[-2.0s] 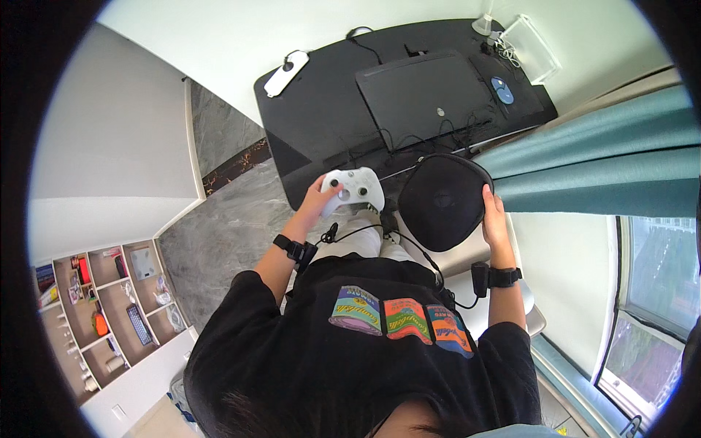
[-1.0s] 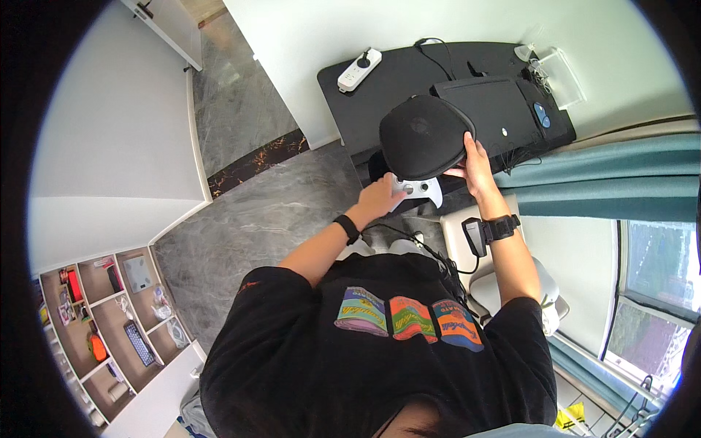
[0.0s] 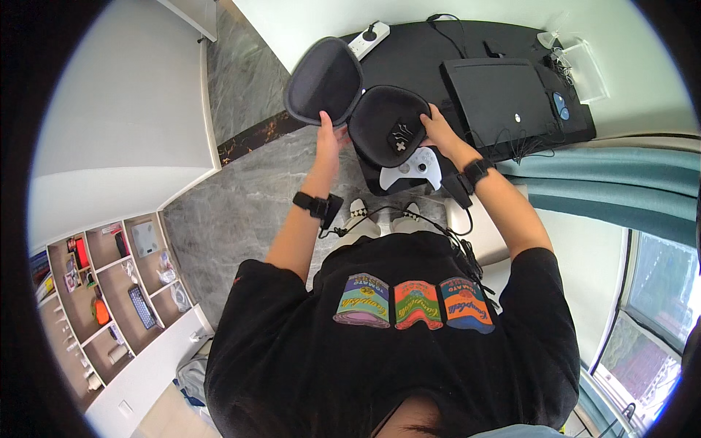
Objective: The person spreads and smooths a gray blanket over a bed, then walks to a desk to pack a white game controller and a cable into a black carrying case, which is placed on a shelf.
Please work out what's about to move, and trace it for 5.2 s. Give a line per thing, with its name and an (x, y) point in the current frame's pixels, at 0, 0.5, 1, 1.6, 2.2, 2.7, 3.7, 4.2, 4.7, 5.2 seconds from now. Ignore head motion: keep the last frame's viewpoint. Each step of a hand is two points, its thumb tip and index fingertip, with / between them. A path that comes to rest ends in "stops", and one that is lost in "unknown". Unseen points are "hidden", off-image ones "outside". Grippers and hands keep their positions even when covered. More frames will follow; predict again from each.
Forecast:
white game controller: (412, 169) (412, 169) (412, 169) (419, 167) (432, 166) (431, 174) (377, 141) (386, 116) (385, 111) (393, 99)
black carrying case: (386, 125) (381, 107) (399, 102) stops
left hand: (325, 114)/(339, 113) (330, 107)/(344, 110) (350, 118)/(365, 122) (404, 157)/(398, 152) (428, 173)/(422, 164) (430, 179)/(421, 169) (361, 142)/(365, 147) (388, 137)/(387, 120) (389, 144)/(375, 124) (390, 122)/(384, 112)
right hand: (420, 112)/(420, 105) (423, 108)/(420, 101) (412, 146)/(420, 147) (430, 142)/(436, 148) (432, 133)/(430, 143) (448, 112)/(440, 119) (443, 133)/(449, 135) (418, 113)/(404, 125) (390, 115)/(386, 115) (398, 103)/(398, 106)

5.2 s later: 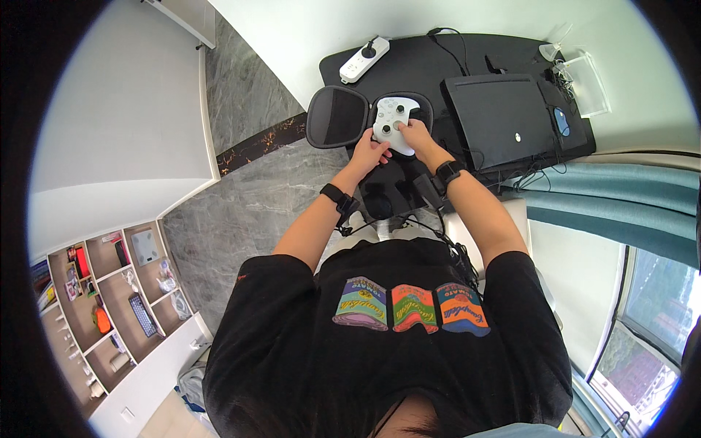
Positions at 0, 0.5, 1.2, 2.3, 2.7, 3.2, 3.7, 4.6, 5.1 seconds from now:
black cable: (533, 175) (533, 175) (533, 175) (533, 175) (523, 162) (525, 167) (522, 168) (486, 211) (328, 321)
left hand: (389, 144)/(383, 133) (384, 147)/(376, 132) (403, 143)/(400, 160) (437, 184)/(435, 186) (435, 175)/(430, 189) (437, 174)/(433, 188) (439, 174)/(434, 187) (494, 203)/(487, 207) (303, 317)/(331, 292)
right hand: (397, 123)/(397, 125) (405, 136)/(406, 123) (464, 145)/(467, 142) (542, 131)/(542, 129) (538, 106)/(540, 112) (537, 102)/(536, 110) (536, 106)/(539, 108) (471, 225)/(471, 218) (367, 272)/(360, 248)

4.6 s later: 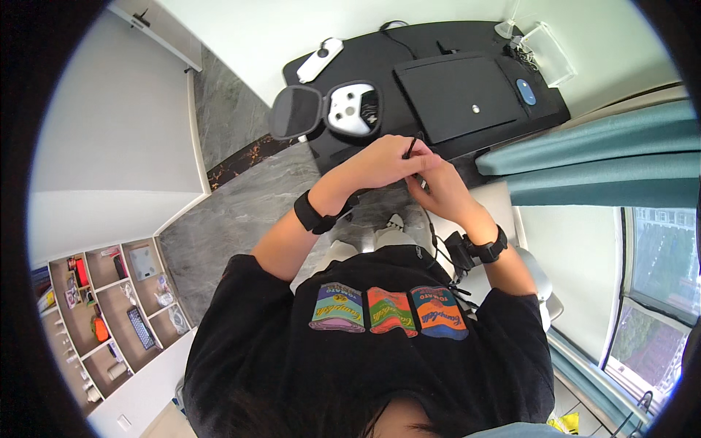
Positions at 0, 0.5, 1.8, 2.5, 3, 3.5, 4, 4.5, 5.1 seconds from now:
black cable: (412, 151) (248, 263) (204, 264) (140, 290) (131, 244) (168, 264) (165, 237) (143, 223) (199, 236)
left hand: (429, 150)/(430, 161) (215, 244)/(244, 225) (213, 247)/(201, 228) (150, 252)/(156, 242) (97, 247)/(105, 241) (189, 257)/(186, 237) (199, 199)/(198, 212) (132, 223)/(140, 215) (221, 211)/(228, 208)
right hand: (411, 179)/(409, 170) (310, 237)/(303, 214) (208, 232)/(223, 232) (159, 208)/(180, 205) (191, 255)/(195, 253) (181, 231)/(183, 228) (168, 210)/(163, 198) (230, 229)/(233, 226) (200, 215)/(200, 211)

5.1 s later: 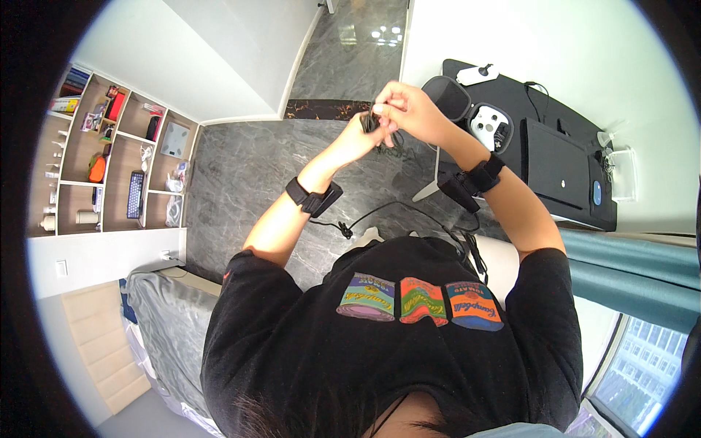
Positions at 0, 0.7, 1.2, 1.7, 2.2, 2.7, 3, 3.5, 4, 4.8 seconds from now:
black cable: (375, 125) (316, 82) (375, 126) (355, 108) (366, 108) (329, 92) (352, 98) (349, 94) (375, 102) (364, 105)
left hand: (391, 124)/(394, 126) (318, 54)/(337, 54) (389, 147)/(377, 146) (377, 108)/(376, 107) (387, 108)/(385, 96) (342, 69)/(341, 81) (374, 83)/(373, 86) (363, 76)/(366, 77) (387, 88)/(390, 89) (380, 91)/(382, 90)
right hand: (379, 111)/(376, 109) (380, 137)/(382, 129) (385, 112)/(388, 93) (374, 118)/(368, 108) (377, 112)/(375, 99) (411, 102)/(410, 96) (394, 106)/(388, 105) (418, 107)/(413, 103) (395, 109)/(388, 88) (395, 98)/(392, 89)

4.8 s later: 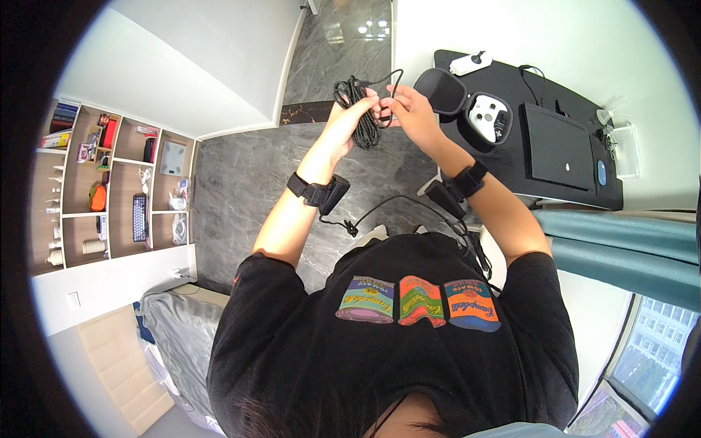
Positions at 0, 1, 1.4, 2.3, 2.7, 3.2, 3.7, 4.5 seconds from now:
black cable: (358, 109) (337, 117) (372, 96) (415, 86) (406, 92) (422, 93) (435, 102) (431, 107)
left hand: (373, 94)/(374, 92) (355, 107)/(359, 100) (385, 86)/(394, 78) (423, 86)/(422, 92) (413, 93)/(410, 93) (427, 93)/(427, 95) (435, 101)/(428, 104) (435, 101)/(429, 105)
right hand: (389, 99)/(385, 89) (347, 127)/(348, 112) (363, 122)/(374, 97) (408, 93)/(413, 102) (430, 103)/(442, 109) (436, 104)/(442, 111) stops

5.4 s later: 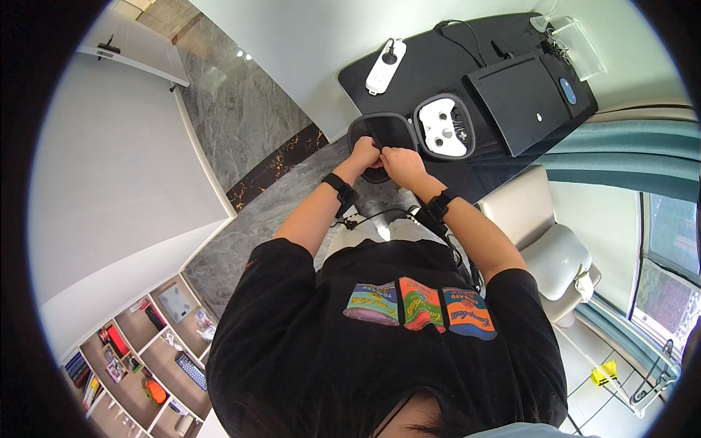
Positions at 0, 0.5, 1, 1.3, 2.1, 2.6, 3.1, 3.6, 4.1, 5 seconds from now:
black carrying case: (440, 128) (440, 127) (428, 134) (428, 124) (428, 129) (426, 135) stops
black cable: (379, 149) hidden hidden hidden hidden hidden (370, 139) (367, 137) (378, 132) (362, 139)
left hand: (379, 152)/(378, 152) (361, 149)/(352, 149) (353, 138)/(348, 138) (423, 137)/(415, 119) (422, 134)/(414, 112) (348, 140)/(347, 129) (352, 147)/(347, 142) (352, 143)/(348, 139) (363, 146)/(358, 128) (353, 144)/(351, 131)
right hand: (384, 161)/(389, 158) (380, 169)/(380, 137) (365, 178)/(370, 135) (436, 137)/(441, 121) (443, 132)/(462, 111) (370, 178)/(358, 163) (383, 165)/(385, 161) (378, 152)/(380, 141) (381, 153)/(390, 137) (361, 151)/(372, 133)

